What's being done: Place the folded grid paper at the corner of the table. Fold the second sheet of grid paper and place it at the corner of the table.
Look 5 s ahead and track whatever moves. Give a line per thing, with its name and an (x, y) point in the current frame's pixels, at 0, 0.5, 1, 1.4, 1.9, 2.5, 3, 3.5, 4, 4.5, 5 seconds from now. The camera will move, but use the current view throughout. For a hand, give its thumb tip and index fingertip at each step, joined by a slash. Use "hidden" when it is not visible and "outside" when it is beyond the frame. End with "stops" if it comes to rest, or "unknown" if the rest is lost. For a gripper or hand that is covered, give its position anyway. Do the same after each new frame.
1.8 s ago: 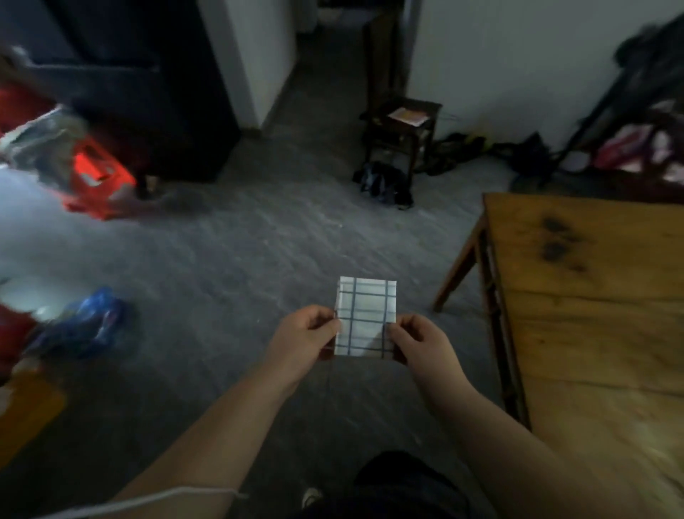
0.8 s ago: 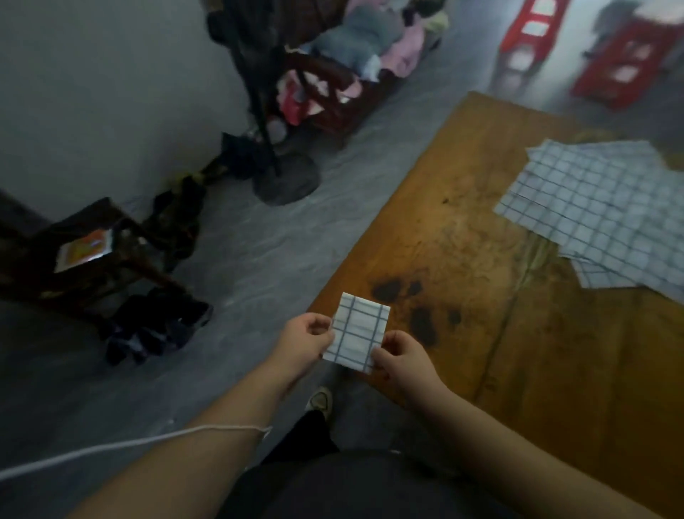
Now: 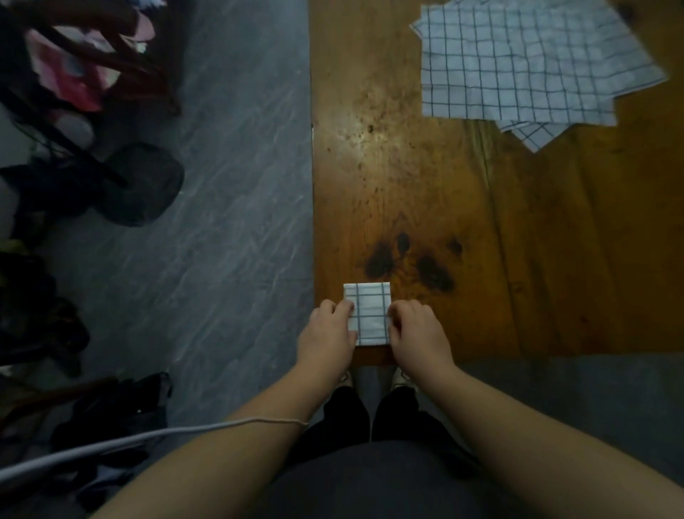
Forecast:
white grid paper: (369, 314) (369, 313) (376, 300) stops
left hand: (355, 327)/(352, 304) (359, 335)/(355, 296) (593, 293)/(595, 240) outside outside outside outside outside outside outside outside
right hand: (388, 321)/(386, 309) (395, 326)/(392, 293) (666, 323)/outside outside outside outside outside outside outside outside outside

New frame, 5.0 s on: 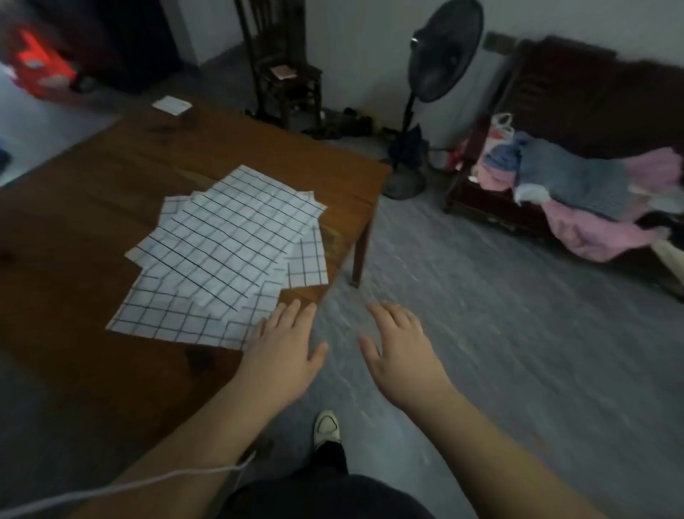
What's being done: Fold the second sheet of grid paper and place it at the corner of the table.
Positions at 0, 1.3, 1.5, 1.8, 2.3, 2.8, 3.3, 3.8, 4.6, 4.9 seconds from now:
white grid paper: (228, 238) (241, 232) (232, 232) (226, 247) (237, 229) (257, 240) (274, 252) (279, 229) (256, 233) (261, 239)
left hand: (328, 335)/(312, 294) (239, 268)/(217, 265) (244, 272)/(225, 267) (275, 265)/(260, 261) (280, 253)/(261, 240) (296, 293)/(274, 290) (309, 325)/(303, 315) (273, 273)/(269, 260) (214, 240)/(191, 226) (254, 249)/(235, 237)
right hand: (362, 332)/(371, 299) (285, 236)/(275, 227) (280, 226)/(268, 218) (264, 213)/(245, 203) (301, 220)/(281, 211) (339, 242)/(323, 240) (359, 245)/(347, 247) (338, 193)/(329, 195) (249, 181)/(249, 187) (268, 181)/(261, 172)

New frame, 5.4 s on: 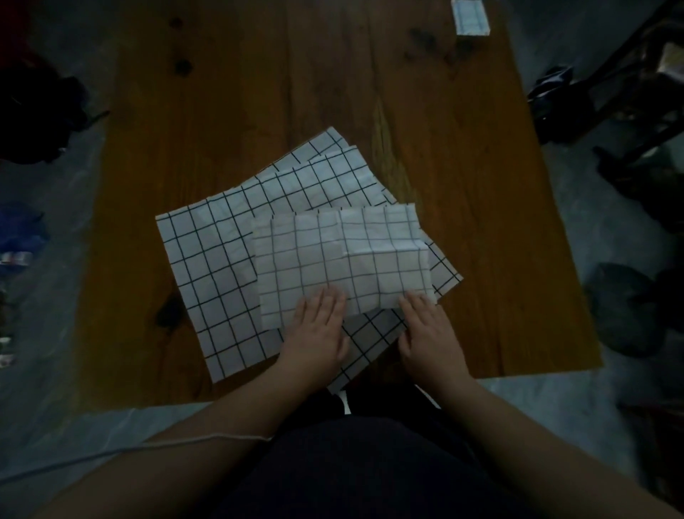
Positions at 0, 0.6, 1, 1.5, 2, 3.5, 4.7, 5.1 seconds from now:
white grid paper: (342, 262) (349, 262) (348, 263) (347, 265) (347, 264) (348, 266) (346, 270) (295, 255)
left hand: (348, 331)/(339, 286) (333, 342)/(325, 302) (360, 347)/(348, 308) (302, 361)/(287, 320) (332, 358)/(324, 316) (349, 302)/(333, 252) (297, 265)/(301, 240) (288, 242)/(309, 230)
right hand: (400, 328)/(402, 292) (421, 333)/(418, 299) (363, 345)/(360, 307) (413, 336)/(421, 299) (377, 345)/(377, 307) (414, 249)/(415, 244) (410, 287)/(406, 282) (361, 227)/(350, 191)

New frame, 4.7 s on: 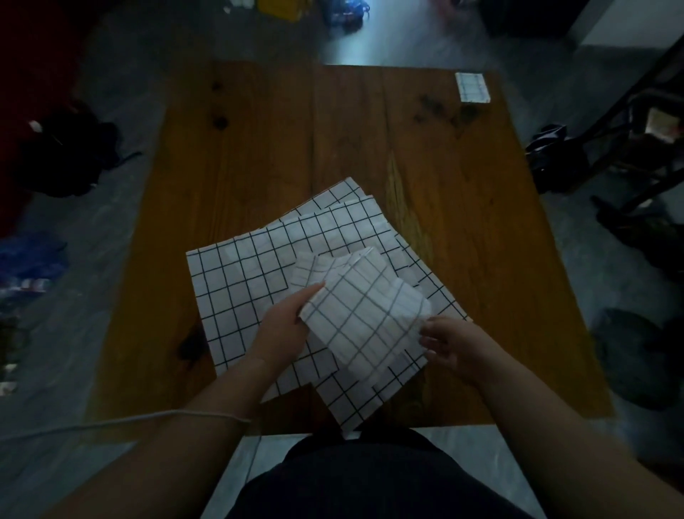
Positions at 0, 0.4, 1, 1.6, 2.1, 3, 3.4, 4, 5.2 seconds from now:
white grid paper: (363, 310) (322, 296) (316, 309) (319, 328) (333, 343) (339, 356) (337, 358) (336, 357) (342, 332)
left hand: (319, 305)/(323, 281) (316, 284)/(337, 274) (290, 278)/(303, 285) (326, 283)/(332, 291) (280, 299)/(288, 306) (337, 343)/(330, 310) (313, 345)/(304, 307) (298, 346)/(294, 309) (325, 299)/(330, 307)
right hand: (424, 329)/(419, 323) (383, 273)/(373, 241) (358, 295)/(356, 304) (341, 300)/(344, 316) (397, 316)/(393, 324) (342, 342)/(347, 311) (374, 336)/(383, 304) (369, 338)/(373, 309) (379, 309)/(385, 282)

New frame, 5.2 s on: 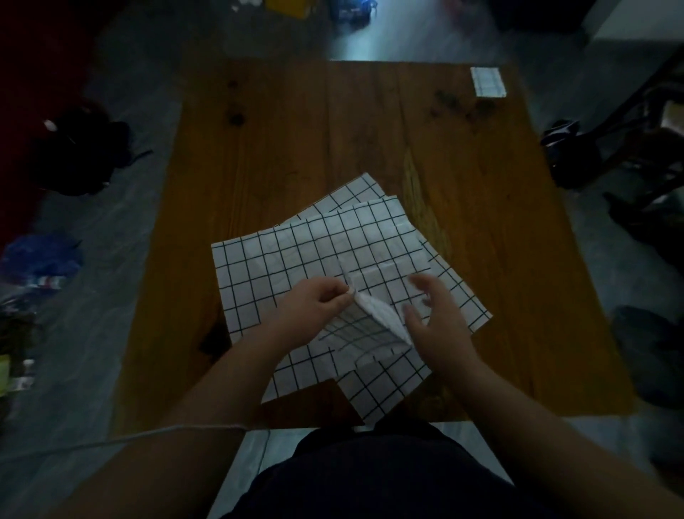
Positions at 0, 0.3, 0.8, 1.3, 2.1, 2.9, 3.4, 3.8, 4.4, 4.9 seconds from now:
white grid paper: (367, 326) (364, 311) (360, 341) (360, 341) (355, 337) (358, 342) (361, 343) (365, 349) (364, 328) (372, 338)
left hand: (350, 293)/(354, 301) (361, 290)/(366, 263) (357, 312)/(358, 308) (331, 317)/(325, 309) (356, 343)/(347, 309) (352, 341)/(344, 307) (346, 341)/(342, 302) (355, 338)/(354, 313) (360, 303)/(359, 302) (375, 301)/(373, 296)
right hand: (404, 304)/(409, 277) (373, 318)/(366, 305) (380, 324)/(374, 324) (403, 316)/(403, 314) (357, 344)/(361, 312) (371, 337)/(373, 307) (383, 328)/(378, 305) (384, 326)/(382, 321) (378, 310)/(378, 283) (379, 312)/(375, 315)

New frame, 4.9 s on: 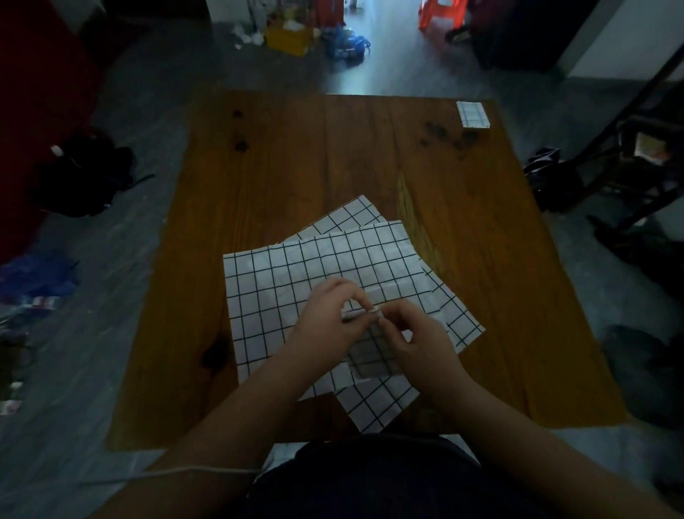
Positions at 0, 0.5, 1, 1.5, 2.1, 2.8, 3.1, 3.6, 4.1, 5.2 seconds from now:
white grid paper: (372, 345) (375, 345) (379, 345) (381, 352) (375, 360) (378, 363) (376, 367) (363, 348) (376, 360) outside
left hand: (374, 310)/(372, 305) (361, 309)/(369, 310) (359, 313)/(363, 318) (367, 314)/(367, 314) (353, 324)/(353, 325) (354, 326)/(356, 326) (373, 315)/(372, 322) (350, 301)/(355, 308) (353, 312)/(357, 313) outside
right hand: (378, 320)/(375, 322) (380, 307)/(378, 310) (385, 302)/(380, 307) (387, 304)/(386, 316) (381, 312)/(379, 320) (376, 319)/(371, 328) (372, 319)/(370, 333) (391, 332)/(384, 344) (409, 343)/(405, 365) outside

